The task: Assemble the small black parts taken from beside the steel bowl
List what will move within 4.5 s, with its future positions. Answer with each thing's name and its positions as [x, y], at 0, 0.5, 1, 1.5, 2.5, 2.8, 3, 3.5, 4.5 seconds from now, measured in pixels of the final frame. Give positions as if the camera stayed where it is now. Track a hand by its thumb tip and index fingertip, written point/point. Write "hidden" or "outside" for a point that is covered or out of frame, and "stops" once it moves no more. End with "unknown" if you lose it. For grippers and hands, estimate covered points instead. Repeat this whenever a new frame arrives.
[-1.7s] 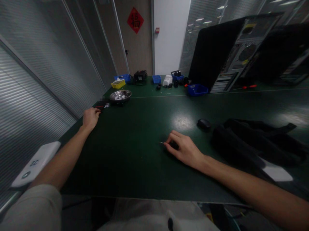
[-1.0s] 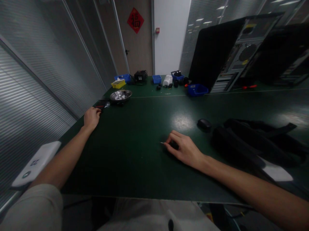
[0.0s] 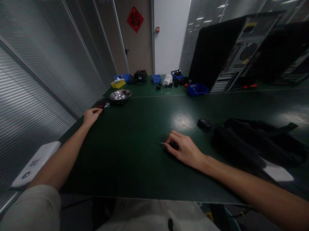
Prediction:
small black part: hidden hidden hidden hidden [143, 130] [153, 140] [152, 140] [152, 142] [153, 139]
left hand: [101, 111]/[101, 110] [102, 112]/[102, 111] [103, 112]/[103, 111] [103, 112]/[103, 111] [142, 130]/[144, 127] [158, 141]/[160, 140] [157, 147]/[158, 142] [157, 147]/[160, 144] [158, 141]/[161, 138]

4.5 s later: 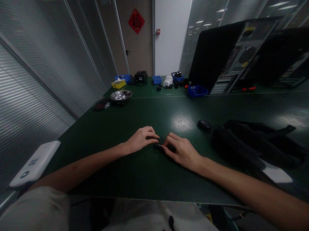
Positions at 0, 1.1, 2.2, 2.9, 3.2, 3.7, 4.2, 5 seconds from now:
small black part: [153, 139] [108, 112] hidden hidden hidden hidden hidden hidden
small black part: hidden hidden hidden hidden [100, 111] [154, 139] [155, 142] [155, 142]
left hand: [158, 141]/[161, 138] [112, 112]/[112, 109] unknown

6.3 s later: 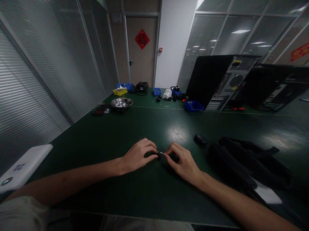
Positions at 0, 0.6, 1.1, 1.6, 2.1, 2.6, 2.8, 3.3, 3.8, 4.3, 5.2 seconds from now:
small black part: [153, 153] [140, 133] [102, 116] hidden hidden hidden hidden hidden hidden hidden hidden
small black part: hidden hidden hidden hidden hidden [108, 117] [130, 123] [153, 154] stops
left hand: [157, 158]/[159, 155] [140, 134]/[143, 130] [105, 117]/[107, 116] [105, 118]/[108, 117] [105, 118]/[107, 118] [110, 118]/[113, 116] [131, 125]/[135, 122] [157, 159]/[161, 151] [157, 159]/[160, 155] [157, 160]/[160, 156] [154, 155]/[161, 152]
right hand: [166, 155]/[168, 157] [166, 155]/[167, 158] [166, 157]/[167, 159] [165, 157]/[167, 159] [166, 157]/[167, 159] [165, 157]/[167, 159] [166, 156]/[167, 158] [166, 158]/[168, 159] [166, 158]/[167, 160] [162, 159]/[162, 160] [165, 158]/[166, 160]

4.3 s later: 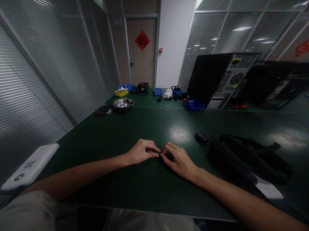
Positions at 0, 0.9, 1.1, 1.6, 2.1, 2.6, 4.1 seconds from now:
small black part: [154, 151] [155, 152] [153, 149] [152, 147] [152, 146] [146, 135] hidden
left hand: [159, 157]/[162, 153] [155, 152]/[162, 149] [157, 153]/[161, 150] [151, 146]/[158, 147] [154, 150]/[160, 148] [146, 137]/[150, 133] [108, 118]/[108, 118]

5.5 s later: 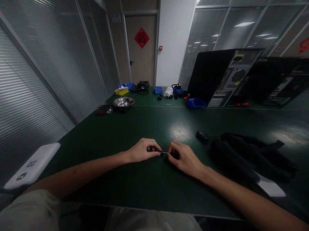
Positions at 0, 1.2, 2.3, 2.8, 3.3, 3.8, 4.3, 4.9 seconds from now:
small black part: [155, 151] [155, 150] [155, 148] [142, 130] [105, 117] hidden hidden hidden
small black part: hidden hidden hidden hidden hidden hidden [120, 120] [157, 151]
left hand: [161, 155]/[162, 152] [160, 156]/[163, 152] [159, 153]/[162, 149] [142, 132]/[146, 128] [108, 116]/[109, 116] [108, 116]/[108, 117] [123, 120]/[124, 120] [160, 157]/[162, 151]

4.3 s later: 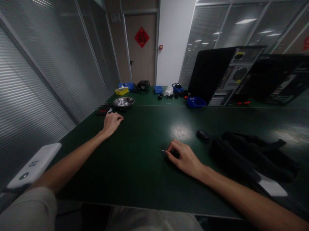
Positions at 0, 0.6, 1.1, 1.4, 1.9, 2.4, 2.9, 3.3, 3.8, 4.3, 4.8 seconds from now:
small black part: [120, 119] [157, 151] [155, 151] [155, 150] [154, 149] [153, 143] [154, 146] [140, 128] [107, 115] hidden hidden
left hand: [123, 120]/[124, 120] [160, 156]/[162, 151] [160, 155]/[162, 153] [160, 156]/[163, 152] [161, 154]/[163, 151] [158, 147]/[160, 144] [156, 149]/[161, 148] [140, 130]/[144, 128] [110, 117]/[110, 114] [108, 117]/[109, 116] [107, 116]/[108, 116]

